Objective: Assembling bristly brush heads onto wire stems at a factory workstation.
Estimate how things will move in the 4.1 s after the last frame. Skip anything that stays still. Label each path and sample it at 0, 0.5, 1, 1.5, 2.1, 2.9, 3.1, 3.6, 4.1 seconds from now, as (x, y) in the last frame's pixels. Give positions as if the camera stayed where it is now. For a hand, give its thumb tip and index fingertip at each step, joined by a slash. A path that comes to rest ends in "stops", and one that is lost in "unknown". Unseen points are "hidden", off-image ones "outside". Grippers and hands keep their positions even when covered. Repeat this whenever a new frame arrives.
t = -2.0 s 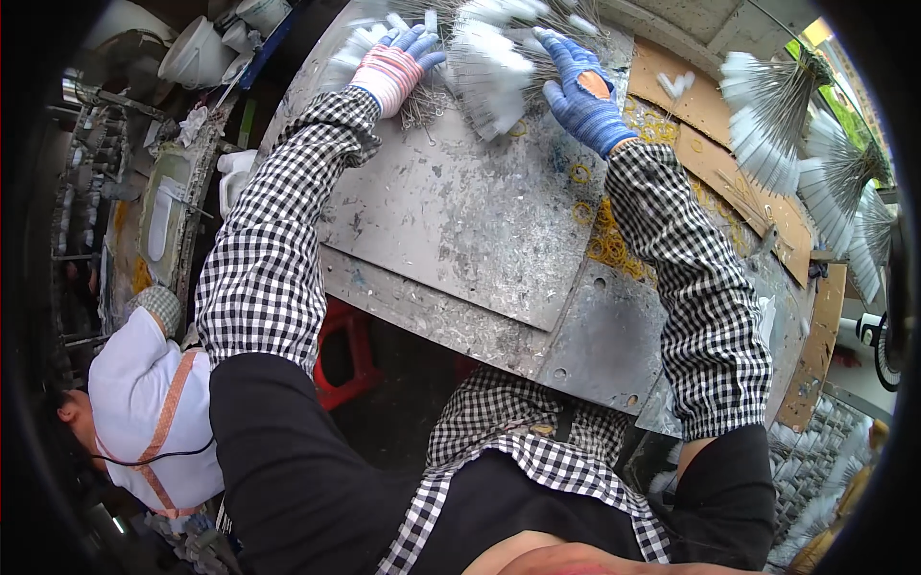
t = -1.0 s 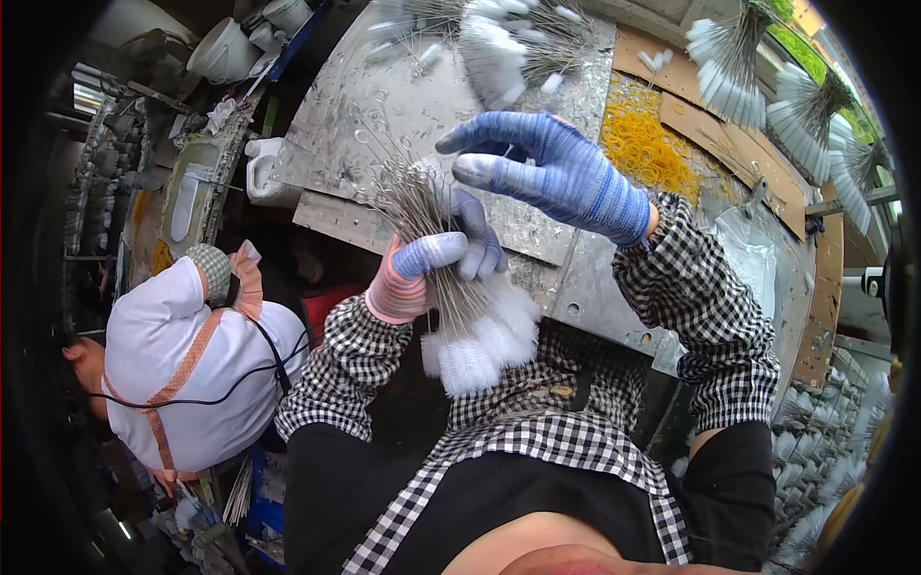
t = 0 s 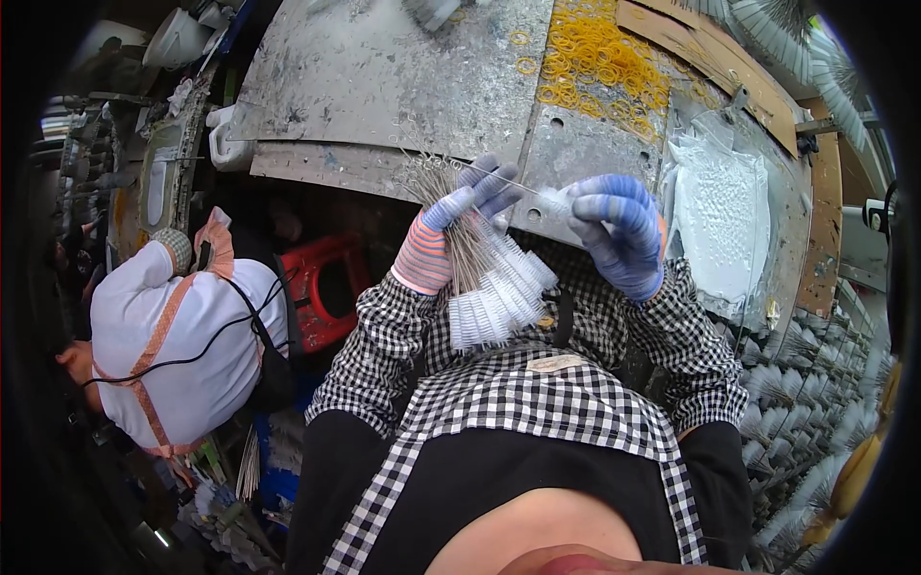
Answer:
bunch of white-bristled wire brushes: (475, 259) (558, 141) (532, 67) (411, 6) (346, 65) (311, 138) (313, 138) (475, 132) hidden
left hand: (477, 188)/(498, 162) (634, 170)/(654, 141) (598, 82)/(601, 48) outside (384, 69)/(395, 48) (368, 137)/(372, 122) (362, 131)/(367, 116) (527, 97)/(497, 45) (657, 157)/(655, 102)
right hand: (571, 224)/(579, 207) (562, 158)/(544, 116) (714, 61)/(678, 16) outside (431, 9)/(419, 2) (394, 42)/(386, 37) (377, 67)/(363, 64) (299, 16)/outside (540, 185)/(517, 116)

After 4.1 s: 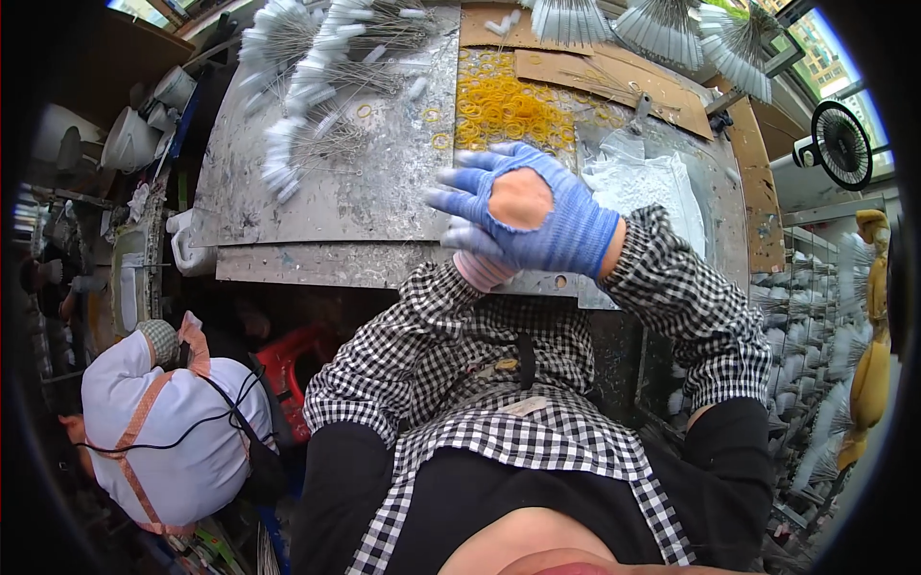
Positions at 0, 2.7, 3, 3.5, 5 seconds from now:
bunch of white-bristled wire brushes: hidden (563, 148) (517, 241) (518, 190) (507, 212)
left hand: (557, 187)/(545, 140) (606, 156)/(608, 135) (544, 192)/(540, 194) (547, 190)/(554, 168) (545, 195)/(559, 183)
right hand: (454, 239)/(425, 187) (501, 213)/(491, 184) (473, 264)/(465, 233) (489, 225)/(485, 197) (474, 226)/(483, 205)

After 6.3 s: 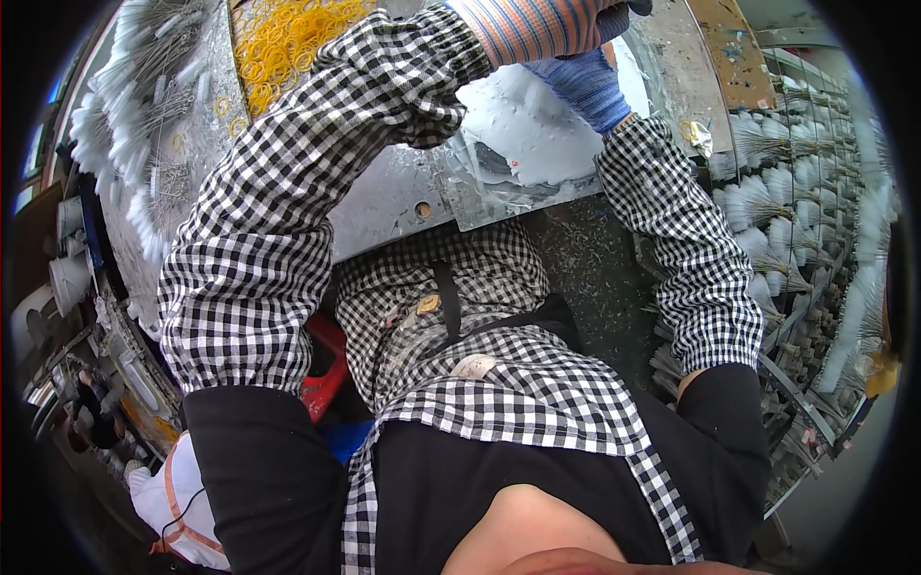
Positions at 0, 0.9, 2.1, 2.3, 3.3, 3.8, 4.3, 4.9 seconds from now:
bunch of white-bristled wire brushes: hidden hidden hidden (542, 35) (266, 161) (240, 232) (216, 367) (186, 358)
left hand: (608, 7)/(634, 4) (578, 11)/(608, 4) (599, 48)/(618, 36) (616, 44)/(628, 41) (315, 174)/(305, 166) (307, 222)/(305, 224) (264, 343)/(254, 307) (210, 323)/(183, 308)
right hand: (525, 50)/(531, 21) (513, 61)/(520, 29) (500, 66)/(520, 37) (476, 46)/(501, 2) (378, 250)/(342, 248) (445, 395)/(434, 440) (419, 462)/(449, 510) (271, 112)/(270, 108)

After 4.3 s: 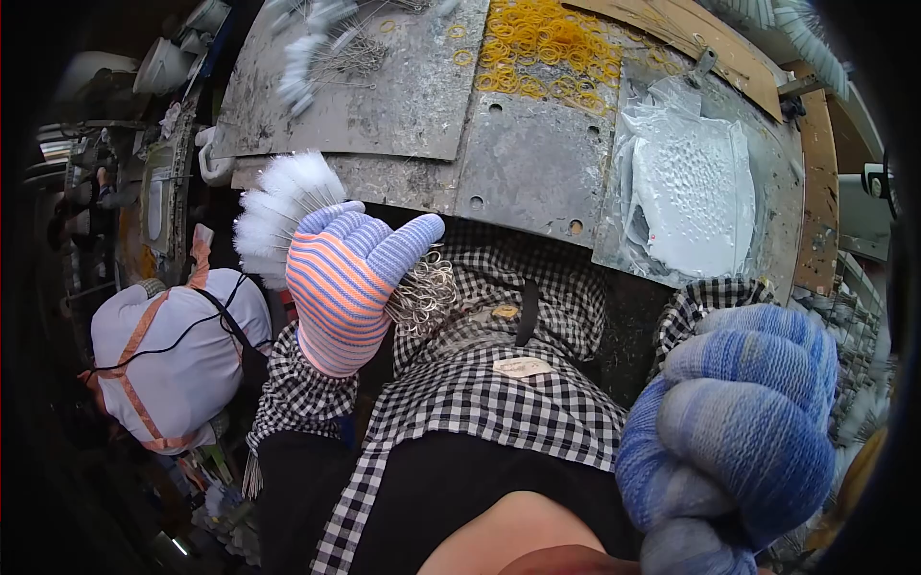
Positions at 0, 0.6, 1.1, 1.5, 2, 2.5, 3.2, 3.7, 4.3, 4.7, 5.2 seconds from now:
bunch of white-bristled wire brushes: (338, 244) (301, 214) (378, 128) (417, 127) (472, 114) (498, 156) (528, 127) (514, 160) (504, 160) (475, 142) (556, 98)
yellow rubber band: hidden (474, 64) (431, 62) (528, 34) (513, 79) (598, 57) (441, 74) (423, 100) (405, 128) (395, 144) (514, 15)
left hand: (407, 256)/(432, 219) (356, 200)/(342, 166) (421, 78)/(419, 79) (477, 84)/(475, 71) (549, 143)/(556, 111) (574, 155)/(568, 124) (498, 97)/(539, 94) (501, 186)/(523, 166) (466, 178)/(512, 168) (418, 125)/(465, 106) (567, 72)/(580, 67)
right hand: (687, 414)/(691, 450) (485, 63)/(485, 59) (480, 55)/(449, 61) (483, 76)/outside (467, 145)/(482, 10) (578, 114)/(516, 13) (732, 174)/(782, 108) (668, 222)/(669, 207) (650, 229)/(648, 216) (643, 236)/(644, 220) (661, 175)/(654, 157)

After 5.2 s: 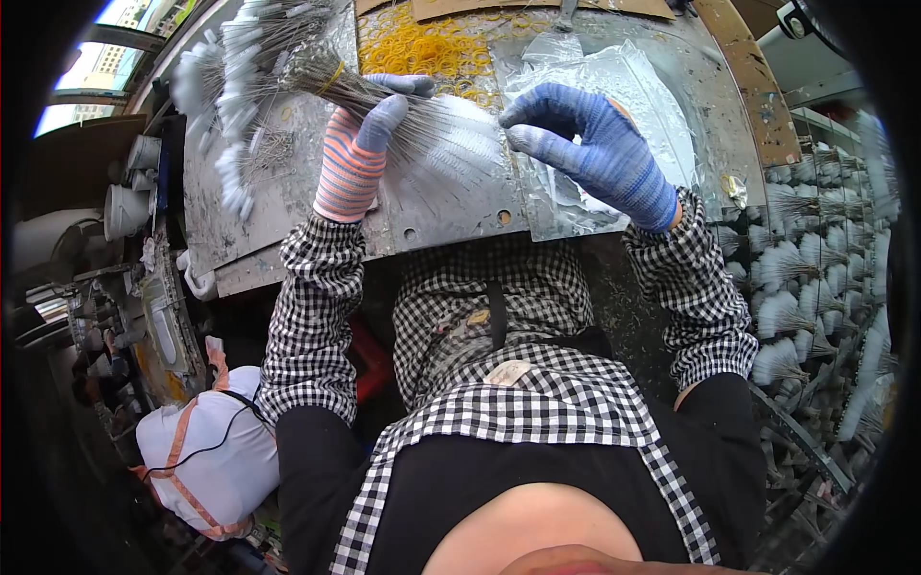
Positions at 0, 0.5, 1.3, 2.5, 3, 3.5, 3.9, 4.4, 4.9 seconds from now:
bunch of white-bristled wire brushes: (403, 122) (488, 64) (540, 87) hidden hidden (557, 92) (552, 87) (553, 84) (566, 81)
yellow rubber band: (334, 78) hidden hidden hidden hidden hidden hidden hidden (608, 89)
left hand: (397, 97)/(413, 84) (512, 57)/(509, 46) (592, 31)/(587, 4) (577, 77)/(593, 54) (589, 45)/(587, 23) (593, 28)/outside (587, 16)/outside (585, 23)/outside (583, 77)/(599, 65)
right hand: (517, 137)/(510, 124) (507, 144)/(533, 108) (563, 96)/(566, 83) (560, 104)/(563, 89) (592, 86)/(602, 80) (595, 71)/(605, 60) (570, 73)/(574, 64) (568, 76)/(574, 60) (573, 104)/(564, 90)

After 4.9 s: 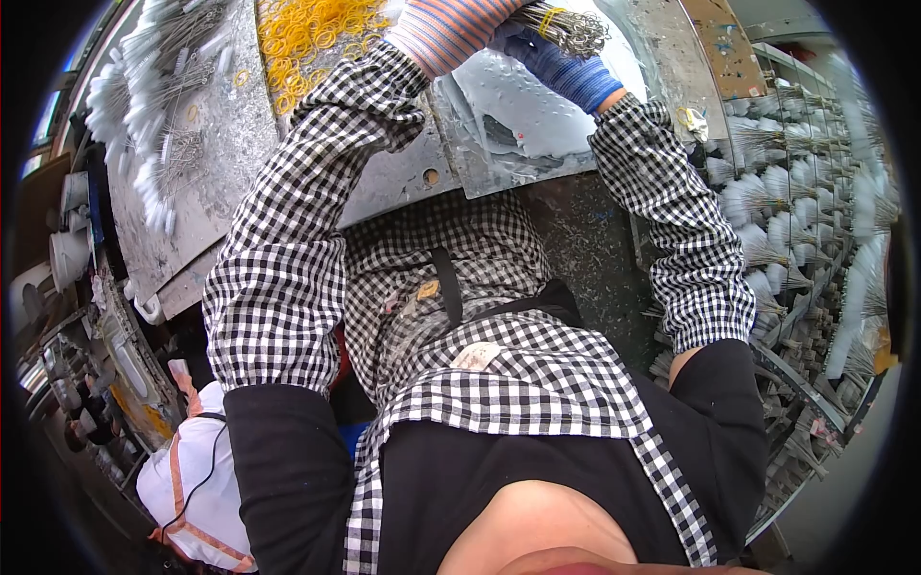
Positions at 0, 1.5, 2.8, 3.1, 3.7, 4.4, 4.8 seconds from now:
bunch of white-bristled wire brushes: (497, 17) outside (483, 20) (474, 10) (285, 85) (244, 178) (240, 194)
yellow rubber band: (548, 22) hidden (532, 41) (527, 33) hidden hidden hidden
left hand: (517, 11)/outside outside (518, 26)/(526, 16) (516, 21)/(526, 8) (265, 127)/(302, 87) (263, 195)/(266, 169) (236, 237)/(238, 195)
right hand: (509, 44)/(497, 31) (474, 11)/outside (496, 56)/(505, 47) (490, 53)/(495, 42) (524, 426)/(518, 396) (396, 559)/outside (471, 427)/(438, 425)

